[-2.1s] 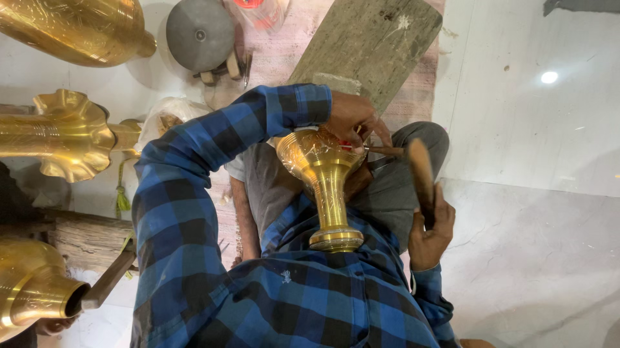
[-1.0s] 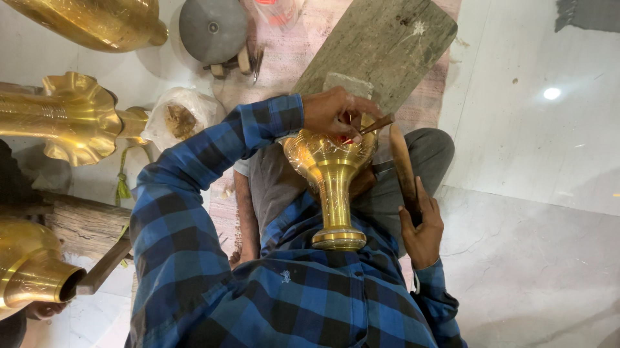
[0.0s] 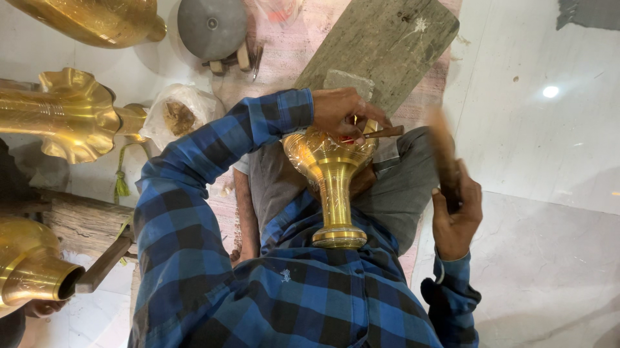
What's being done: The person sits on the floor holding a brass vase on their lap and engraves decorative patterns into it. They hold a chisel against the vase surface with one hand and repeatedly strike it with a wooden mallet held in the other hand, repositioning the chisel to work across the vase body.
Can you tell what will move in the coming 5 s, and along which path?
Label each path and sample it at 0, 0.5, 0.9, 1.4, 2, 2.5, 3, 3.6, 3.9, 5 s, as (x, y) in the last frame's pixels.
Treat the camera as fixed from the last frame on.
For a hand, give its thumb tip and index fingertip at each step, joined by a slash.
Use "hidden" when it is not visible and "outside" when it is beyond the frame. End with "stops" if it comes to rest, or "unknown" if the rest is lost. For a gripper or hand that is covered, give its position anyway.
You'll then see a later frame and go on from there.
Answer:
wooden mallet stick: (445, 159) (427, 160) (409, 139) (423, 90) (399, 78) (400, 78) (409, 73) (412, 78) (411, 93) (421, 57)
small engraving chisel: (382, 133) (380, 123) (321, 110) (317, 122) (323, 126) (324, 125) (323, 122) (318, 121) (315, 113) (323, 106)
left hand: (362, 137)/(393, 125) (365, 130)/(393, 116) (335, 123)/(320, 99) (331, 130)/(308, 109) (333, 132)/(311, 112) (334, 131)/(312, 111) (333, 130)/(314, 111) (328, 128)/(310, 104) (331, 124)/(307, 101) (332, 120)/(314, 92)
right hand: (436, 192)/(460, 164) (434, 197)/(448, 163) (433, 168)/(424, 139) (431, 96)/(404, 80) (423, 85)/(373, 71) (419, 84)/(374, 58) (424, 75)/(373, 60) (448, 92)/(409, 67) (440, 106)/(406, 80) (449, 66)/(409, 46)

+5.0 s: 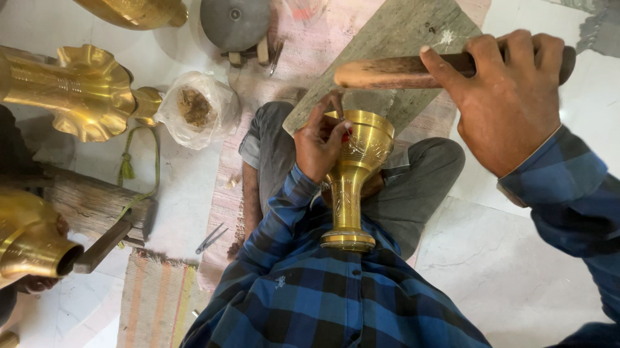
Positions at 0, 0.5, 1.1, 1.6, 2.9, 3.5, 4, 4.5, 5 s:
wooden mallet stick: (446, 70) (426, 107) (448, 110) (458, 48) (446, 75) (456, 58) (464, 53) (486, 60) (410, 163)
small engraving chisel: (338, 107) (352, 92) (369, 93) (372, 90) (376, 92) (376, 94) (374, 94) (373, 95) (389, 117)
left hand: (345, 123)/(331, 93) (359, 113)/(350, 75) (368, 117)/(370, 75) (369, 116)/(371, 74) (367, 117)/(374, 75) (368, 118)/(378, 73) (367, 117)/(381, 77) (363, 116)/(381, 79) (377, 133)/(405, 100)
right hand: (473, 80)/(435, 57) (458, 129)/(438, 100) (469, 115)/(449, 96) (469, 94)/(484, 47) (469, 107)/(459, 67) (463, 103)/(479, 60) (457, 104)/(480, 60) (463, 111)/(498, 64) (406, 194)/(424, 166)

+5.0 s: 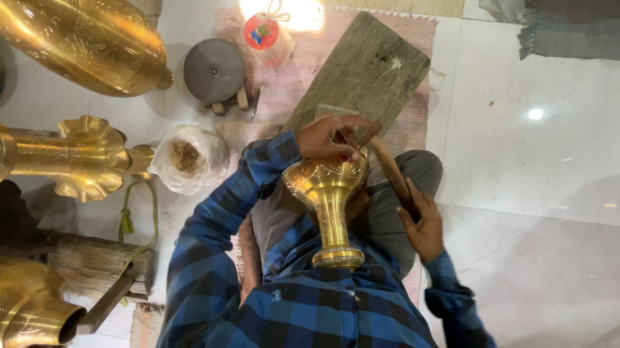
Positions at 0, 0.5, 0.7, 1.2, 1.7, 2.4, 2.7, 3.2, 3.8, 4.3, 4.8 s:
wooden mallet stick: (395, 178) (401, 189) (401, 188) (419, 177) (420, 176) (417, 178) (441, 180) (439, 187) (395, 190) (418, 157) (417, 157)
small engraving chisel: (365, 138) (373, 151) (371, 152) (371, 154) (377, 154) (378, 156) (377, 159) (379, 160) (366, 145) stops
left hand: (357, 155)/(377, 122) (360, 165)/(386, 140) (356, 166)/(379, 141) (353, 163)/(381, 141) (356, 165)/(385, 145) (360, 166)/(387, 147) (359, 169)/(388, 152) (359, 170)/(388, 152) (355, 162)/(378, 133) (354, 161)/(374, 132) (356, 162)/(379, 133)
right hand: (398, 209)/(408, 178) (398, 218)/(412, 190) (407, 219)/(417, 188) (427, 211)/(435, 176) (424, 209)/(437, 176) (421, 210)/(439, 181) (418, 208)/(450, 183) (417, 212)/(446, 189) (403, 221)/(409, 189) (435, 191)/(435, 157) (431, 190)/(437, 157)

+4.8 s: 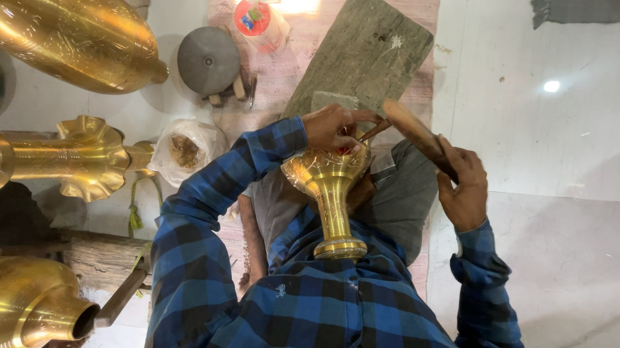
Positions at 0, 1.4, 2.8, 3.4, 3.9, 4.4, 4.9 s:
wooden mallet stick: (422, 140) (400, 164) (446, 142) (424, 147) (399, 163) (422, 130) (420, 129)
left hand: (359, 148)/(382, 117) (360, 149)/(383, 114) (360, 150)/(390, 119) (361, 153)/(390, 123) (354, 145)/(379, 109) stops
right hand: (438, 174)/(443, 139) (419, 193)/(413, 158) (435, 170)/(454, 140) (437, 180)/(444, 145) (417, 194)/(413, 160) (438, 163)/(439, 128) (438, 162)/(440, 127)

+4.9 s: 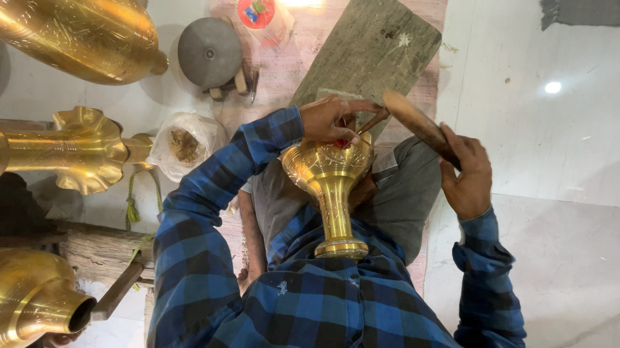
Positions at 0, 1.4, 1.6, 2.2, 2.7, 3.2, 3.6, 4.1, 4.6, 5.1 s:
wooden mallet stick: (423, 129) (427, 133) (429, 135) (423, 140) (452, 112) (455, 103) (429, 116) (446, 112) (455, 111) (434, 121)
left hand: (358, 142)/(381, 106) (363, 146)/(390, 113) (362, 146)/(390, 115) (357, 144)/(386, 114) (353, 135)/(373, 95) (354, 135)/(376, 98) (355, 135)/(378, 99) (358, 138)/(383, 103) stops
right hand: (440, 162)/(443, 127) (443, 165)/(448, 129) (438, 166)/(450, 132) (430, 177)/(442, 143) (442, 150)/(459, 114) (442, 143)/(456, 108) (445, 151)/(450, 114) (443, 150)/(461, 113) (445, 148)/(466, 110) (449, 155)/(457, 120)

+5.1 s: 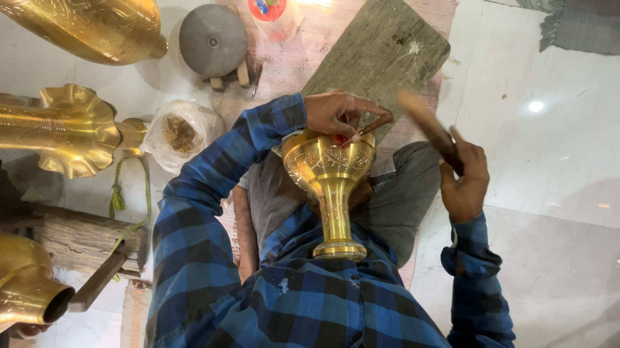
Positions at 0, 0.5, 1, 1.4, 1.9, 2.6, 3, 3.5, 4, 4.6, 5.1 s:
wooden mallet stick: (432, 130) (428, 134) (429, 138) (414, 156) (417, 142) (414, 137) (414, 86) (454, 62) (450, 63) (418, 89) (430, 83)
small engraving chisel: (374, 125) (374, 127) (374, 129) (372, 125) (367, 113) (351, 105) (353, 106) (355, 104) (357, 104) stops
left hand: (358, 143)/(389, 111) (357, 145)/(392, 114) (355, 145)/(389, 119) (356, 141)/(386, 110) (358, 130)/(383, 94) (351, 131)/(353, 84) (353, 129)/(352, 82) (353, 128)/(356, 83) (352, 130)/(357, 85) (354, 130)/(361, 83) (356, 130)/(364, 86)
right hand: (443, 165)/(455, 131) (444, 165)/(451, 131) (442, 168)/(453, 137) (430, 187)/(428, 151) (434, 175)/(438, 141) (447, 156)/(433, 131) (453, 109)/(432, 74) (446, 102)/(464, 55) (443, 102)/(462, 60) (451, 115)/(442, 81) (447, 120)/(451, 81)

